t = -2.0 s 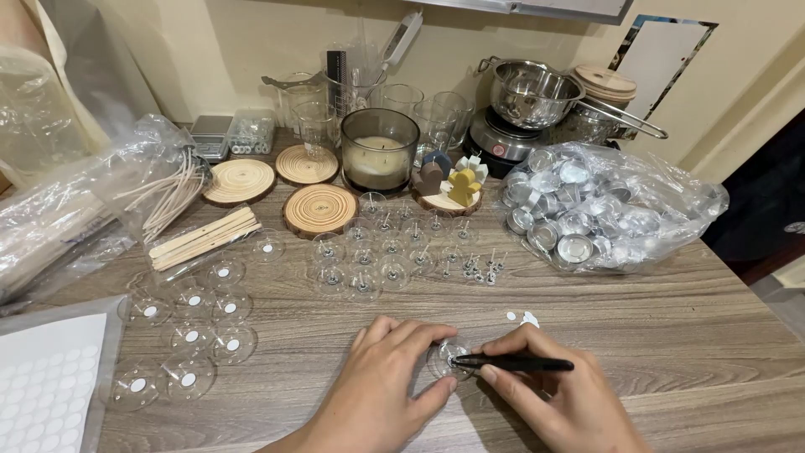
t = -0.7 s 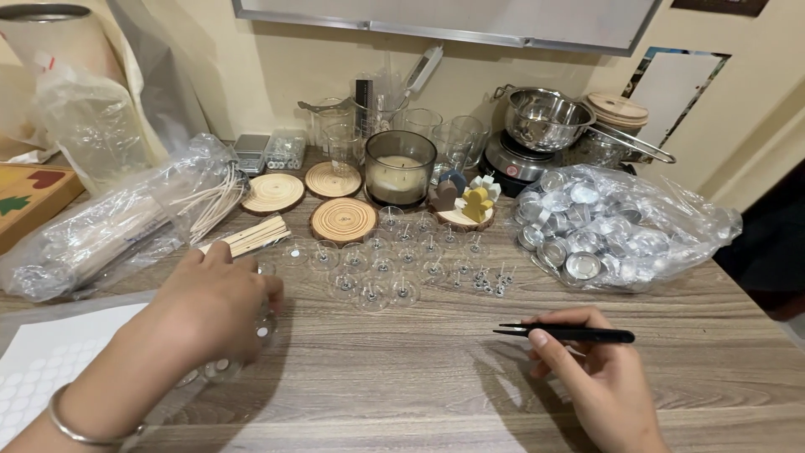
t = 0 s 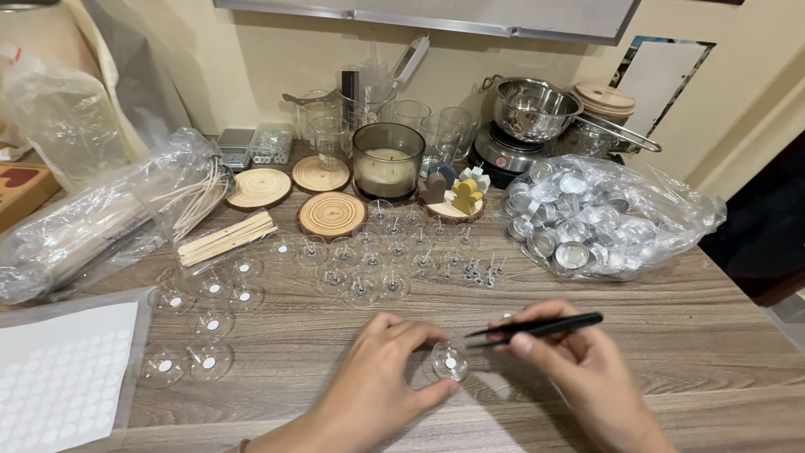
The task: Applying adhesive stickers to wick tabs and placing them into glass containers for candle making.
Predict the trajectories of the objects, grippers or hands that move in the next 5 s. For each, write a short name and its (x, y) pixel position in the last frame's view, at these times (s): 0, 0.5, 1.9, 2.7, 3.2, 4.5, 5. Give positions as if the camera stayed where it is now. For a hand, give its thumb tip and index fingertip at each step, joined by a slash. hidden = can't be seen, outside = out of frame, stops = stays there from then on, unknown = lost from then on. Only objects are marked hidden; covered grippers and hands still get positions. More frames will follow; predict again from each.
black tweezers: (536, 328) (500, 360) (497, 341) (494, 347) (578, 311) (531, 283) (501, 347)
clear tealight cup: (448, 362) (441, 347) (438, 346) (438, 352) (436, 348) stops
short wick with metal tab: hidden hidden hidden hidden hidden (482, 289) (441, 343)
left hand: (453, 397)/(442, 343) (439, 374)/(439, 324) (440, 371)/(437, 325) (438, 378)/(439, 327) (437, 371)/(435, 326) stops
right hand: (521, 343)/(517, 324) (478, 376)/(479, 353) (478, 361)/(476, 336) (475, 365)/(466, 345) (558, 331)/(556, 316) (509, 291)/(515, 289) (479, 354)/(485, 351)

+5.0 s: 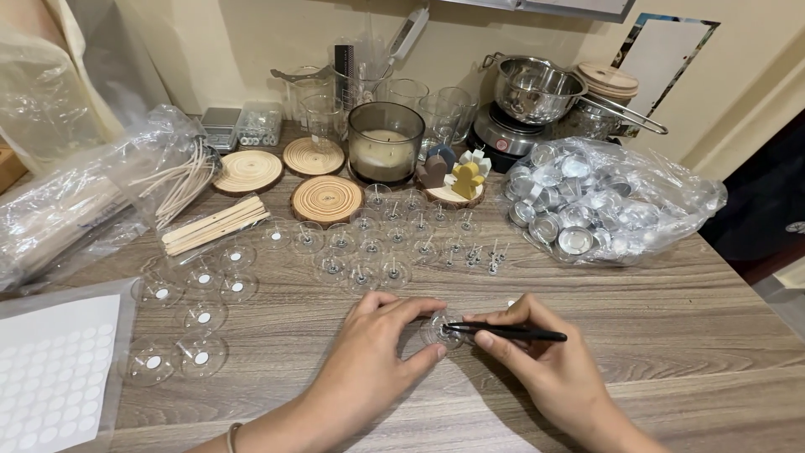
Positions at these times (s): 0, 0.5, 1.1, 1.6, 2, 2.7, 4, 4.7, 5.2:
black tweezers: (507, 331) (502, 338) (503, 339) (503, 334) (497, 332) (556, 294) (530, 301) (490, 330) (490, 327)
clear tealight cup: (443, 328) (441, 331) (442, 331) (442, 329) (441, 328) (328, 282) (333, 288) stops
clear tealight cup: (275, 235) (275, 235) (275, 235) (275, 235) (275, 235) (275, 235) (446, 338) (443, 332) (442, 332)
short wick with metal tab: (445, 327) (443, 331) (446, 333) (445, 331) (444, 331) (331, 286) stops
left hand: (442, 354)/(439, 308) (443, 356)/(439, 307) (444, 356)/(441, 307) (443, 354)/(440, 307) (442, 355)/(436, 308) (327, 299)/(300, 271) (452, 362)/(439, 303) (446, 360)/(446, 304) (446, 362)/(444, 308)
right hand: (484, 338)/(490, 335) (478, 347)/(483, 338) (479, 350)/(480, 333) (479, 346)/(481, 326) (476, 345)/(479, 327) (527, 300)/(538, 293) (510, 318)/(507, 294) (469, 349)/(466, 328) (469, 348)/(466, 327)

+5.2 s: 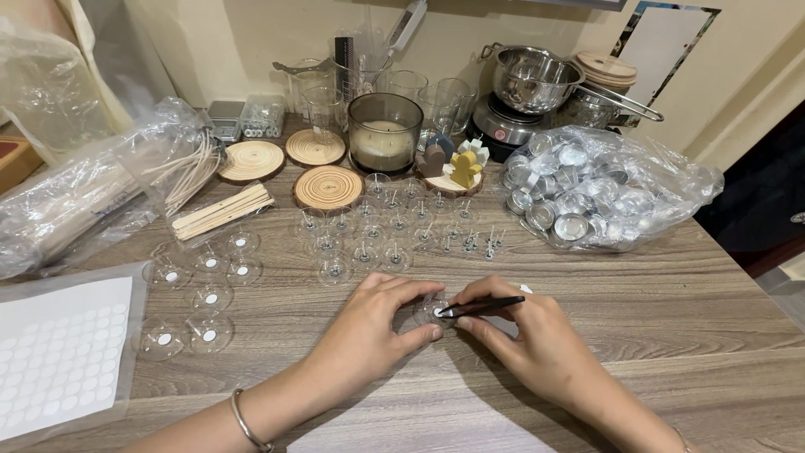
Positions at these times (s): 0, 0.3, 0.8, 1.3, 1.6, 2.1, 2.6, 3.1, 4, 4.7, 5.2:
black tweezers: (483, 306) (483, 305) (483, 304) (482, 306) (482, 306) (484, 304) (483, 305) (493, 296) (579, 280) (582, 269) (578, 265)
right hand: (462, 326)/(460, 306) (464, 323)/(460, 306) (462, 320)/(459, 304) (460, 322)/(459, 306) (462, 321)/(459, 307) (461, 324)/(465, 304) (461, 322)/(461, 306) (469, 312)/(468, 300) (554, 297)/(556, 282) (555, 282)/(553, 275) (553, 285)/(547, 270)

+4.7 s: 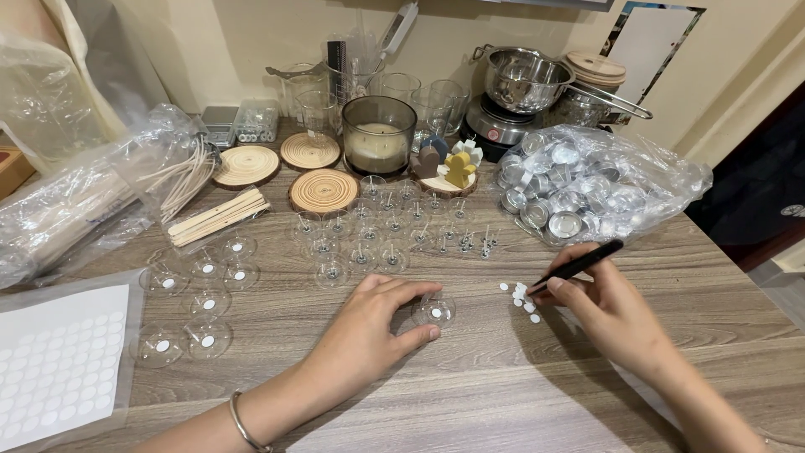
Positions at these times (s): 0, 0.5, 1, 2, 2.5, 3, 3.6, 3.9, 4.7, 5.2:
black tweezers: (576, 266) (572, 262) (459, 279) (448, 266) stops
clear tealight cup: (435, 311) (433, 312) (427, 300) (412, 285) stops
plastic bag of aluminum tealight tins: (597, 186) (597, 186) (597, 186) (594, 186) (593, 204) (602, 209) stops
steel melting pot with long handle: (526, 79) (526, 79) (526, 79) (526, 79) (526, 79) (526, 61) (520, 71) (517, 75) (516, 70) (512, 71)
glass jar with wooden lid: (585, 92) (585, 92) (585, 92) (585, 92) (585, 92) (585, 92) (581, 78) (594, 85) (603, 74) (603, 74)
left hand: (441, 338)/(440, 286) (439, 338)/(439, 282) (435, 325)/(429, 272) (435, 274)/(430, 241) (476, 67)/(469, 78) (509, 61)/(483, 71) (494, 70)/(496, 78) (492, 70)/(492, 80) stops
right hand: (550, 280)/(549, 273) (548, 282)/(542, 268) (466, 297)/(466, 273) (552, 130)/(559, 141) (549, 147)/(551, 153) (522, 146)/(547, 116) (533, 115)/(524, 128) (537, 111)/(532, 131) (531, 112)/(516, 120) (524, 115)/(508, 128)

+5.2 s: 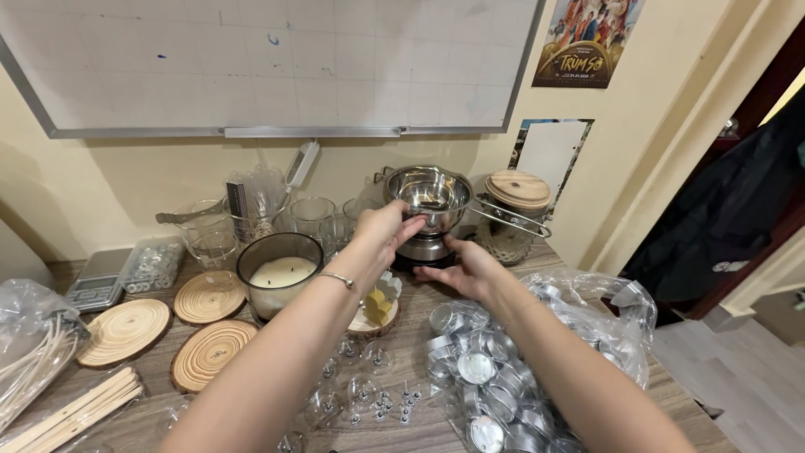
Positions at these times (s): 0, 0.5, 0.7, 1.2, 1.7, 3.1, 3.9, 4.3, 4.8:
left hand: (404, 201)/(409, 208) (378, 213)/(376, 216) (386, 235)/(384, 235) (380, 236)/(385, 239) (380, 239)/(386, 241) (411, 201)/(397, 207) (342, 345)/(331, 280) outside/(260, 437) outside/(263, 444)
right hand: (450, 237)/(438, 246) (443, 249)/(452, 246) (443, 251)/(462, 238) (442, 252)/(461, 237) (438, 251)/(459, 237) (513, 197)/(501, 212) (498, 265)/(483, 262) (446, 414)/(436, 400) (445, 422)/(436, 415)

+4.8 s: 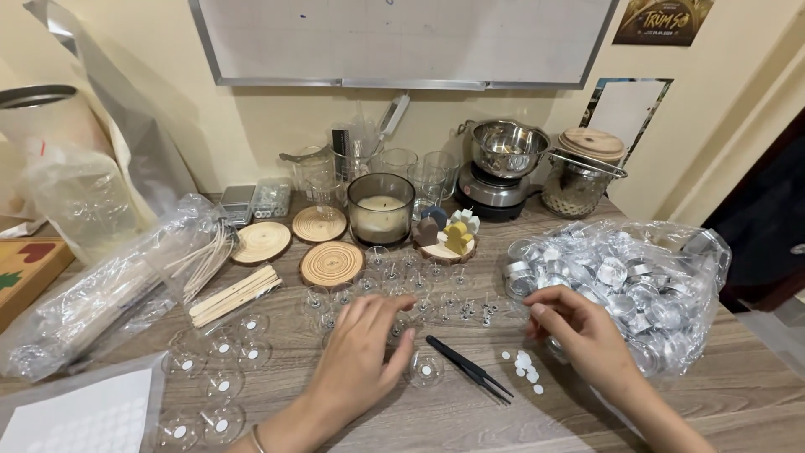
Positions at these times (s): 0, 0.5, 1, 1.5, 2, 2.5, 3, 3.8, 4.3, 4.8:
black tweezers: (469, 369) (469, 369) (469, 369) (469, 369) (469, 369) (469, 369) (469, 369) (469, 369) (476, 353) (484, 363)
clear tealight cup: (425, 369) (425, 369) (425, 369) (425, 369) (425, 369) (425, 369) (425, 369) (425, 369) (425, 370) (444, 367)
left hand: (411, 332)/(410, 298) (408, 328)/(403, 295) (408, 328)/(403, 298) (408, 323)/(402, 295) (405, 324)/(399, 298) (402, 324)/(399, 296) (403, 325)/(399, 299) (394, 315)/(394, 301) (426, 399)/(421, 343) (440, 396)/(442, 345)
right hand: (537, 310)/(527, 308) (532, 320)/(523, 313) (534, 317)/(523, 311) (555, 297)/(529, 304) (543, 300)/(524, 310) (534, 307)/(519, 315) (535, 309)/(521, 319) (519, 332)/(514, 327) (472, 361)/(477, 352) (477, 369)/(488, 365)

